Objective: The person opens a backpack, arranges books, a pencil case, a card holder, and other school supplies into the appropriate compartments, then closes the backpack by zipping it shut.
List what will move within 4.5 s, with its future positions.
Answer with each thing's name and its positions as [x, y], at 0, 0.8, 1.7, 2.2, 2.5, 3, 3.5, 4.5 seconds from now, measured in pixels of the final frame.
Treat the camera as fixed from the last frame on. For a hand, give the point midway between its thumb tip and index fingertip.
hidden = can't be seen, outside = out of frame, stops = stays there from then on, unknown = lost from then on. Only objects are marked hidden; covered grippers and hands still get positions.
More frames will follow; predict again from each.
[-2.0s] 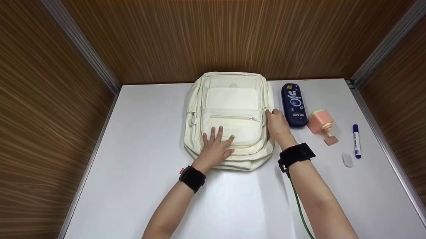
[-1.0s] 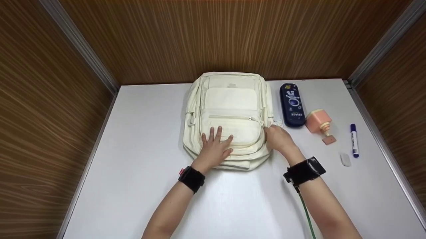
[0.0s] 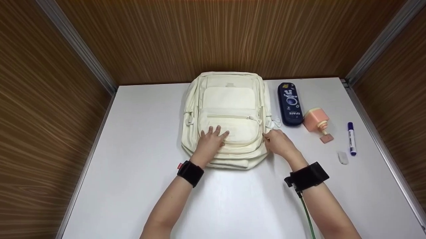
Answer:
left hand: [230, 136] [229, 129] [231, 130] [231, 133] [237, 144] [242, 152] [239, 152] [209, 149]
right hand: [268, 138] [271, 139] [254, 147] [242, 153] [244, 155] [239, 159] [244, 147] [245, 147]

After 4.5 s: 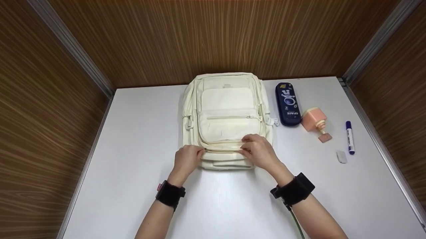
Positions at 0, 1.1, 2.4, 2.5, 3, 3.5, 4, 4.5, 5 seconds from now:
left hand: [208, 151] [199, 143] [194, 114] [194, 113] [196, 112] [224, 127] [218, 135] [214, 133] [213, 122]
right hand: [243, 149] [232, 150] [234, 152] [234, 152] [234, 147] [235, 141] [236, 139] [239, 138] [255, 120]

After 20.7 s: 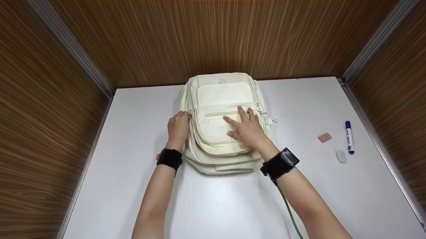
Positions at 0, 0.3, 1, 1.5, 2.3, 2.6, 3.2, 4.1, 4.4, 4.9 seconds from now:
left hand: [193, 115] [194, 119] [198, 135] [204, 147] [211, 153] [211, 150] [213, 148] stops

